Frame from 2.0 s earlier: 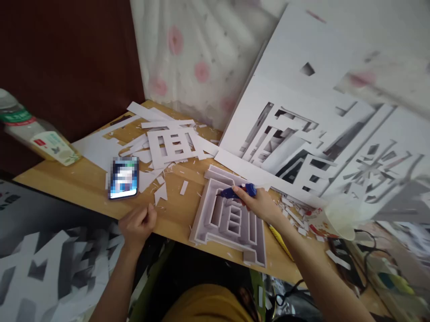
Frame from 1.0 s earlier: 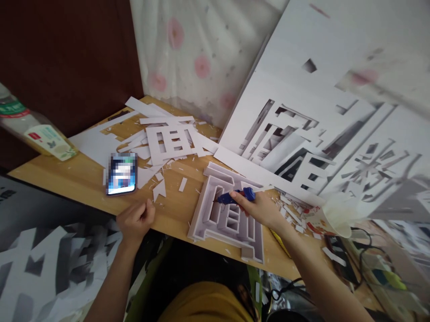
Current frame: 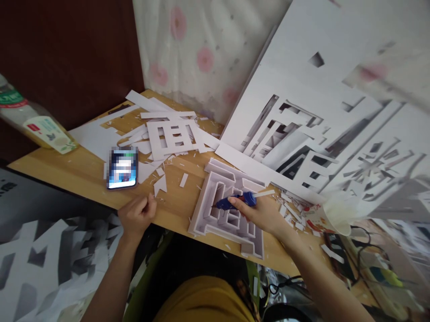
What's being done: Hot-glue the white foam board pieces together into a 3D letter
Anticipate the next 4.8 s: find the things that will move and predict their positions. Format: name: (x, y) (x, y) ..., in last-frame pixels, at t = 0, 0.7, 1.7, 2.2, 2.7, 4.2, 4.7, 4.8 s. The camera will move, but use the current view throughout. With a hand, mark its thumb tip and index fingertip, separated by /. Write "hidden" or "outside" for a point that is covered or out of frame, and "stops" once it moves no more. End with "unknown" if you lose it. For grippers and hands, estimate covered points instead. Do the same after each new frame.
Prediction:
blue hot glue gun: (236, 201) (236, 205) (243, 214) (240, 214) (243, 215) (248, 186) stops
right hand: (229, 198)/(245, 214) (228, 200)/(244, 214) (234, 210)/(252, 226) (232, 209)/(246, 226) (235, 211)/(250, 228) (243, 179)/(251, 200) (242, 184)/(252, 203) (243, 182)/(251, 202)

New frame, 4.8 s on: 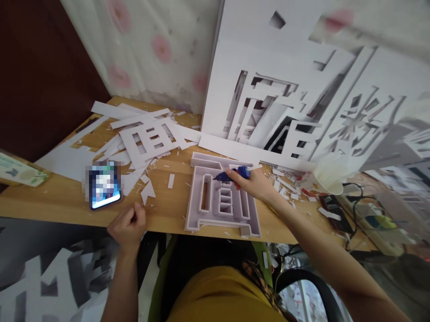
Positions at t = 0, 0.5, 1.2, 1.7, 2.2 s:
blue hot glue gun: (232, 174) (232, 174) (233, 184) (232, 186) (233, 191)
right hand: (225, 170)/(238, 187) (225, 168)/(237, 185) (224, 180)/(242, 193) (224, 182)/(242, 197) (225, 188)/(243, 202)

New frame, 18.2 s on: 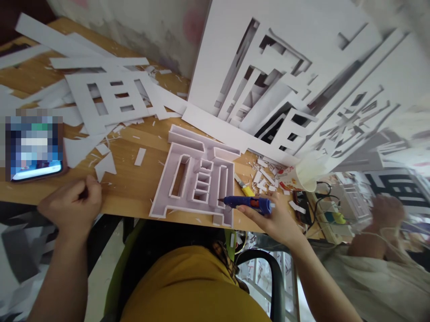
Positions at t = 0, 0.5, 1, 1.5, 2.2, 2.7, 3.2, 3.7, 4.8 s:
blue hot glue gun: (248, 203) (249, 210) (249, 214) (240, 169) (229, 158) (236, 161) (239, 163) (239, 163) (232, 167)
right hand: (238, 207)/(249, 214) (237, 215)/(248, 223) (237, 220)/(247, 224) (233, 170)/(235, 181) (223, 153)/(233, 174) (229, 157)/(240, 176) (232, 159)/(244, 178) (232, 159)/(241, 179) (223, 164)/(240, 182)

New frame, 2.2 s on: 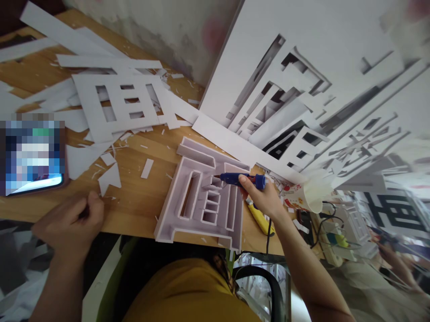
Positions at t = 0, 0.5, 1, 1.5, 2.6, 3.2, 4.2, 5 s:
blue hot glue gun: (242, 180) (248, 183) (252, 184) (252, 186) (245, 190) (243, 188) (242, 184) (239, 185)
right hand: (237, 175)/(244, 196) (243, 179)/(251, 197) (246, 182)/(255, 200) (247, 183)/(252, 201) (238, 187)/(252, 206) (237, 185)/(245, 205) (237, 180)/(243, 201) (232, 181)/(247, 200)

